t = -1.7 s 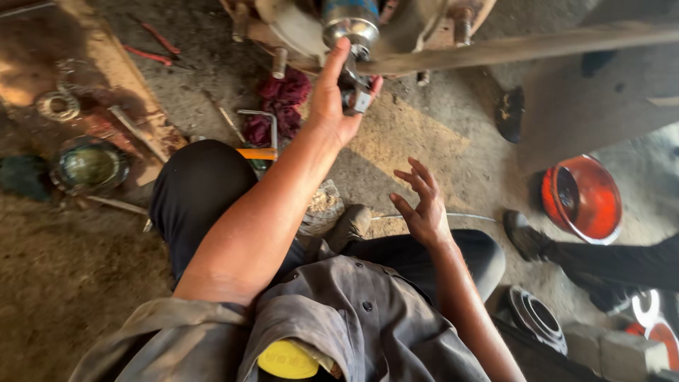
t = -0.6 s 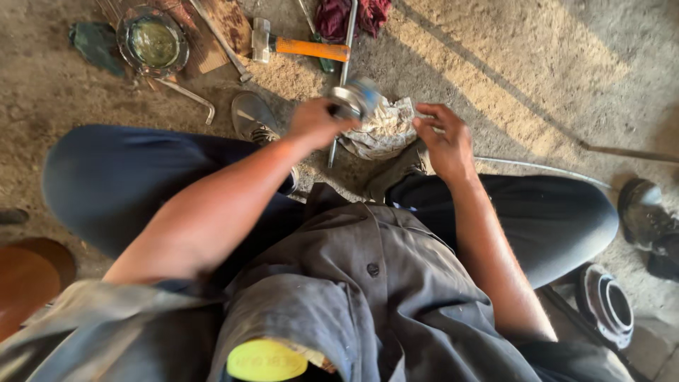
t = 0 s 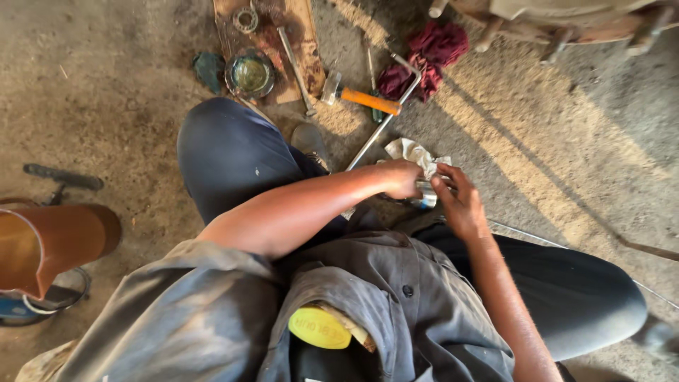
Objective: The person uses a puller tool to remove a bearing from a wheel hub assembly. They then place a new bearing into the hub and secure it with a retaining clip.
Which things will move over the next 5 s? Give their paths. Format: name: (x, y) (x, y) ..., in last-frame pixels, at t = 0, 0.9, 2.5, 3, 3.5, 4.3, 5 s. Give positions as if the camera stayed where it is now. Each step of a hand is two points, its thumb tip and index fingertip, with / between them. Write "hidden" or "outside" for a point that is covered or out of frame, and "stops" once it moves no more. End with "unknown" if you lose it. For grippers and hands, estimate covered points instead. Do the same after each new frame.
large chrome socket with drive head: (422, 194) (411, 213) stops
perforated metal lock ring: (245, 19) (245, 19) hidden outside outside (554, 97) (550, 10)
left hand: (419, 203)/(418, 188) (289, 26)/(292, 32) unknown
right hand: (438, 180)/(440, 165) (462, 211)/(463, 208) (439, 216)/(441, 211) (447, 216)/(448, 210) (446, 208)/(447, 202) (529, 126)/(560, 108) (554, 37)/(550, 31)

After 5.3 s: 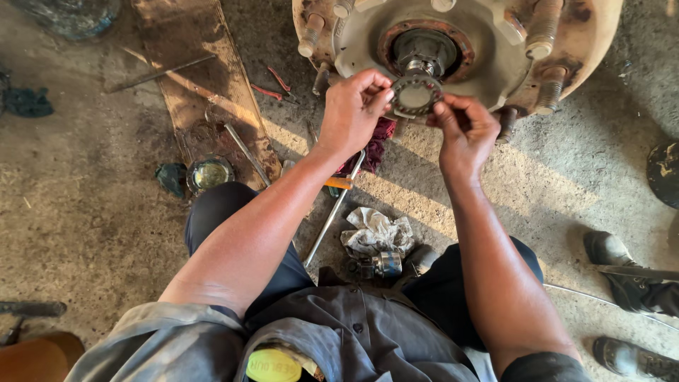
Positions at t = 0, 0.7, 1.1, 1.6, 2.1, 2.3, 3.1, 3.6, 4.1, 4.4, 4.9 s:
perforated metal lock ring: (416, 94) (411, 77) (410, 77) (411, 77) (410, 78) (410, 79) (411, 74) (402, 76) (404, 75) (410, 76) (418, 72)
left hand: (390, 94)/(390, 90) (390, 72)/(386, 69) (391, 70)/(387, 70) (392, 72)/(387, 72) (393, 71)/(388, 69) (395, 67)/(390, 64) (395, 63)/(389, 62) (391, 61)/(385, 58) (393, 65)/(386, 64) (393, 62)/(389, 58) (399, 61)/(392, 57)
right hand: (439, 105)/(441, 99) (437, 83)/(439, 84) (437, 82)/(439, 86) (438, 81)/(440, 82) (438, 83)/(440, 85) (437, 86)/(439, 90) (437, 78)/(441, 85) (432, 83)/(436, 87) (434, 79)/(438, 84) (434, 86)/(438, 90) (443, 81)/(447, 82)

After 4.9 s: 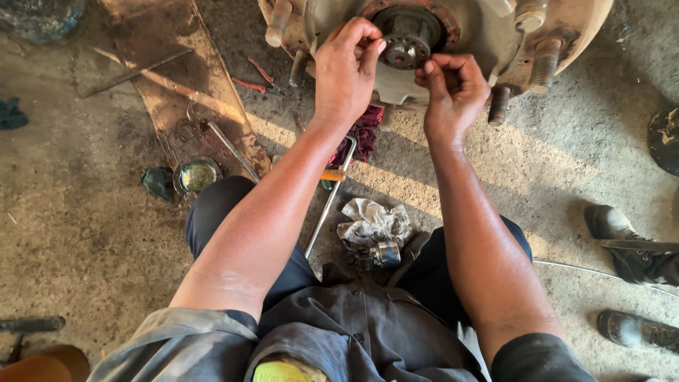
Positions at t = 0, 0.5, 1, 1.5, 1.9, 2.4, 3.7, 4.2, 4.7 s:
perforated metal lock ring: (404, 52) (410, 44) (464, 4) stops
left hand: (383, 41)/(375, 37) (382, 40)/(374, 32) (364, 139)/(366, 132) (226, 253)/(220, 259) (267, 267)/(263, 272) (246, 329)/(247, 330) outside outside outside
right hand: (431, 61)/(434, 62) (430, 62)/(433, 57) (414, 136)/(417, 132) (419, 241)/(414, 231) (398, 238)/(387, 225) (386, 198)/(379, 191) (329, 198)/(326, 193) (320, 190)/(317, 184) (327, 192)/(324, 184)

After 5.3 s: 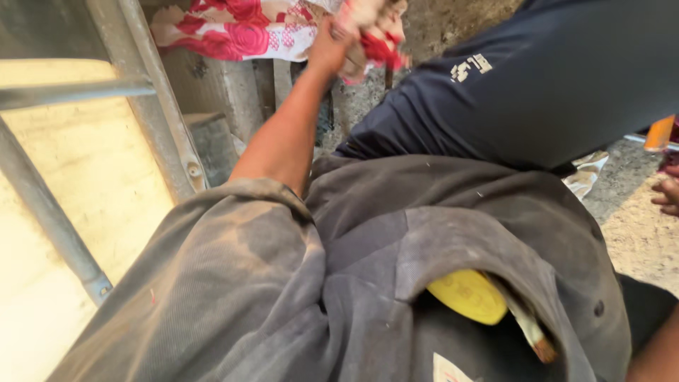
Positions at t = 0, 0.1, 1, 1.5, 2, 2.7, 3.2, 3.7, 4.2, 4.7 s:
red and white floral cloth: (292, 30) (295, 24) (315, 31) (315, 31) (315, 31) (315, 31) (315, 31) hidden hidden hidden
left hand: (350, 31)/(340, 22) (350, 41)/(334, 29) (186, 65)/(180, 73) (183, 68)/(180, 76) (213, 27)/(210, 26) outside outside outside outside outside
right hand: (652, 171)/(657, 164) (653, 172)/(658, 163) (651, 211)/(653, 201) (664, 206)/(665, 194) (641, 223)/(641, 212) outside outside outside outside outside

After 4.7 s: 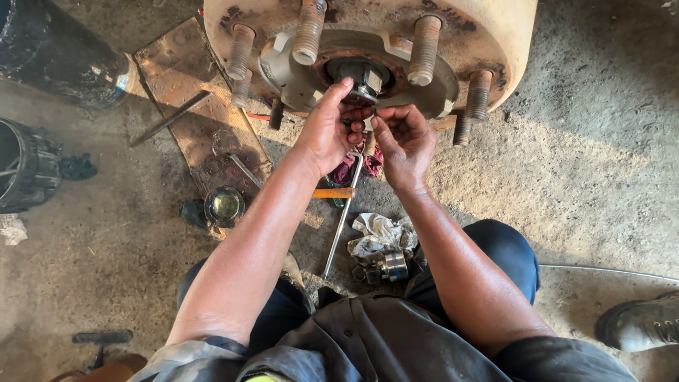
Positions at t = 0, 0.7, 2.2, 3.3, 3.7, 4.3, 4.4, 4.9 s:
perforated metal lock ring: (359, 98) (357, 96) (369, 96) (370, 98) (373, 99) (370, 99) stops
small metal bolt: (371, 117) (374, 106) (380, 105) stops
left hand: (344, 78)/(363, 98) (341, 74)/(362, 100) (342, 80)/(377, 104) (340, 84)/(375, 109) (348, 86)/(373, 107) (347, 87)/(364, 107) (348, 89)/(364, 107) (346, 94)/(365, 110)
right hand: (375, 119)/(381, 115) (374, 114)/(380, 110) (380, 110)/(378, 114) stops

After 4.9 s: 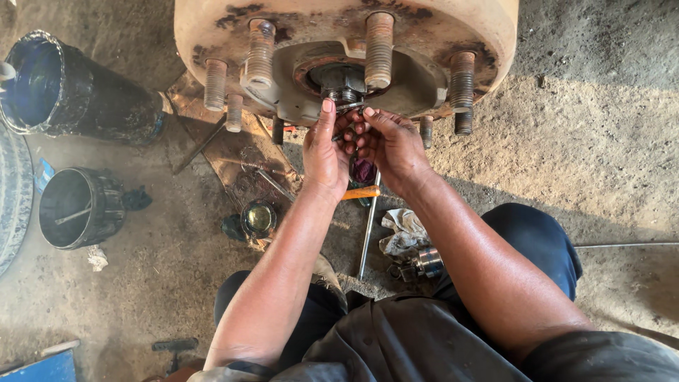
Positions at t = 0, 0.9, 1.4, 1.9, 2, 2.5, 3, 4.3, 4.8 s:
left hand: (325, 105)/(350, 115) (312, 105)/(350, 114) (314, 97)/(349, 111) (317, 94)/(349, 112) (318, 93)/(349, 112) (316, 94)/(349, 109) (313, 92)/(347, 112) (318, 94)/(343, 111) (318, 94)/(345, 113)

